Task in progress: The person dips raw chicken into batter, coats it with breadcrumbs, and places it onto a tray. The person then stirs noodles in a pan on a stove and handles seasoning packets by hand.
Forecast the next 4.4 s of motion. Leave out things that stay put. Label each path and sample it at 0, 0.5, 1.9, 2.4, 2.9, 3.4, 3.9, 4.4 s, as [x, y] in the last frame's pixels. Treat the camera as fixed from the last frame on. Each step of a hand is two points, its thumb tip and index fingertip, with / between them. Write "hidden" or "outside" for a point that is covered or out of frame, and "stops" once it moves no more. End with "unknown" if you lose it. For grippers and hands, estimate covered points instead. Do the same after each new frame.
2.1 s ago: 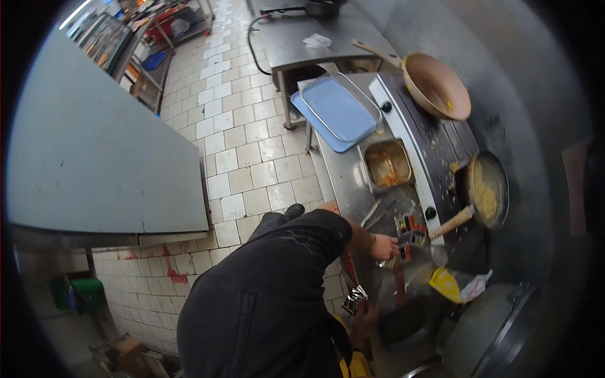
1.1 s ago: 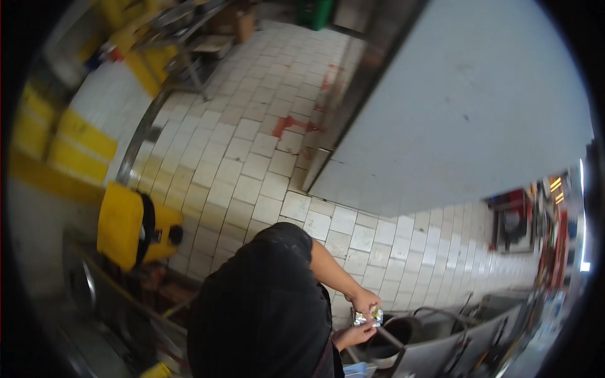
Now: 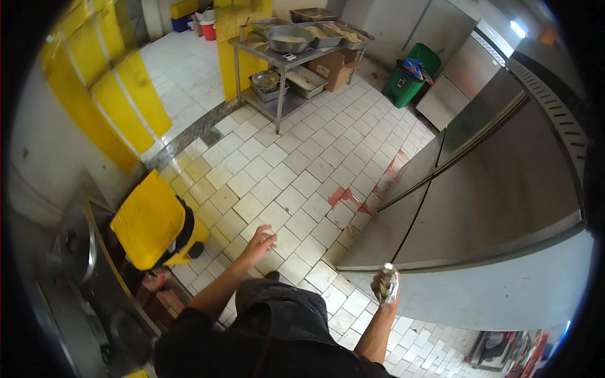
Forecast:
silver foil seasoning packet: [387, 283] [368, 201] [379, 69] [374, 46] [360, 42] [343, 63] [317, 121] [300, 222]
left hand: [278, 238]/[274, 228] [305, 205]/[300, 203] [325, 101]/[326, 105] [354, 68]/[353, 74] [358, 86]/[357, 92] [353, 118]/[352, 124] [320, 124]/[316, 130] [298, 224]/[296, 231]
right hand: [380, 270]/[376, 273] [377, 199]/[375, 199] [380, 68]/[380, 69] [374, 44]/[374, 45] [359, 42]/[358, 42] [344, 65]/[343, 66] [318, 125]/[314, 126] [294, 227]/[292, 223]

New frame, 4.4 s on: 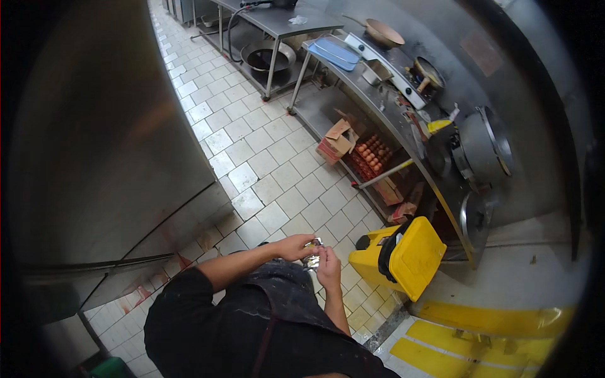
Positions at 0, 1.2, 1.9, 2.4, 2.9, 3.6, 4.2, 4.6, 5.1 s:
silver foil seasoning packet: [313, 255] [280, 30] outside outside [164, 2] [156, 8] [167, 12] [155, 5] [146, 6]
left hand: [318, 252]/[316, 247] [243, 34]/[247, 39] [193, 93]/[199, 98] [156, 63]/[157, 66] [145, 51]/[146, 54] [122, 18]/[122, 21] [124, 16]/[124, 18] [133, 11]/[131, 14] [145, 5]/[146, 7]
right hand: [323, 249]/[322, 254] [275, 28]/[275, 31] outside/[205, 1] outside/[184, 1] outside/[166, 0] [155, 7]/[157, 9] [165, 11]/[167, 12] [154, 4]/[156, 6] [145, 4]/[146, 6]

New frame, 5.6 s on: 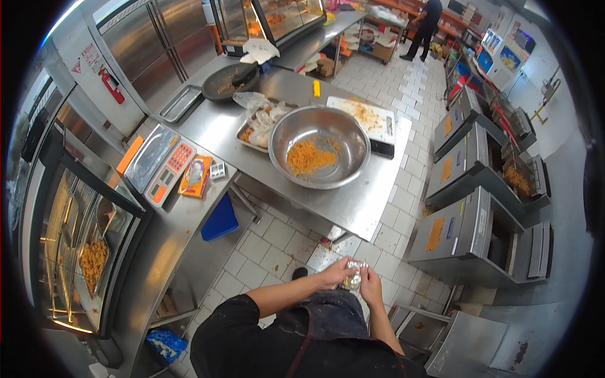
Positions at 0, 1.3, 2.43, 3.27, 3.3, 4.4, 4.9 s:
silver foil seasoning packet: [354, 275] [404, 276] [206, 264] [174, 237] [174, 237] [218, 277] [221, 279]
left hand: [358, 268]/[360, 264] [412, 270]/[409, 264] [203, 262]/[208, 264] [171, 235]/[175, 234] [172, 234]/[177, 232] [217, 276]/[218, 274] [220, 281]/[222, 276]
right hand: [364, 268]/[360, 271] [411, 276]/[411, 280] [296, 236]/[301, 239] [192, 204]/[193, 193] [190, 210]/[191, 200] [318, 323]/[319, 327] [304, 342]/[303, 341]

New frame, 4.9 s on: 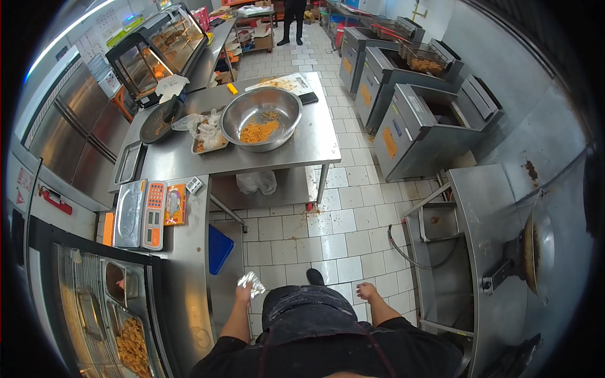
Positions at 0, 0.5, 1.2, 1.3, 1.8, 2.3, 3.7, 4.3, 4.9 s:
silver foil seasoning packet: [251, 284] [245, 308] [279, 305] [292, 312] [319, 316] [423, 320] outside hidden hidden
left hand: [252, 285]/[250, 282] [251, 307]/[248, 304] [285, 306]/[283, 303] [295, 311]/[291, 308] [327, 314]/[320, 313] [423, 323]/[424, 320] outside unknown
right hand: [357, 285]/[356, 286] [325, 300]/[333, 279] [352, 363]/[355, 358] [351, 373]/[354, 368] [384, 355]/[382, 352] outside outside unknown

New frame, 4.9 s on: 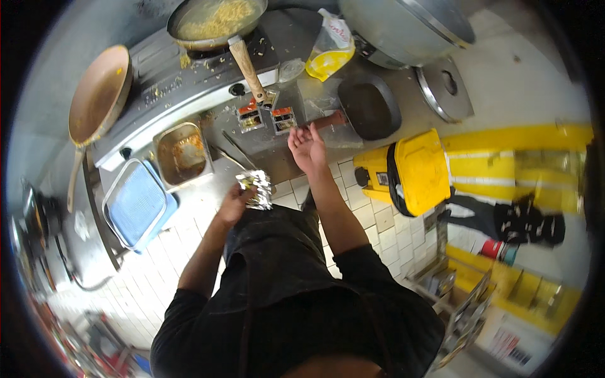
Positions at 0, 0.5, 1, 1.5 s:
silver foil seasoning packet: [255, 189] [299, 190] [302, 187] [242, 275]
black square pan with reddish handle: [367, 107] [378, 103] [384, 101] hidden
left hand: [255, 190]/[257, 187] [296, 191]/[297, 191] [301, 189]/[297, 187] [239, 276]/[237, 270]
right hand: [315, 128]/[304, 130] [366, 150]/[361, 154] [330, 142]/[325, 130] [337, 110]/[335, 103]

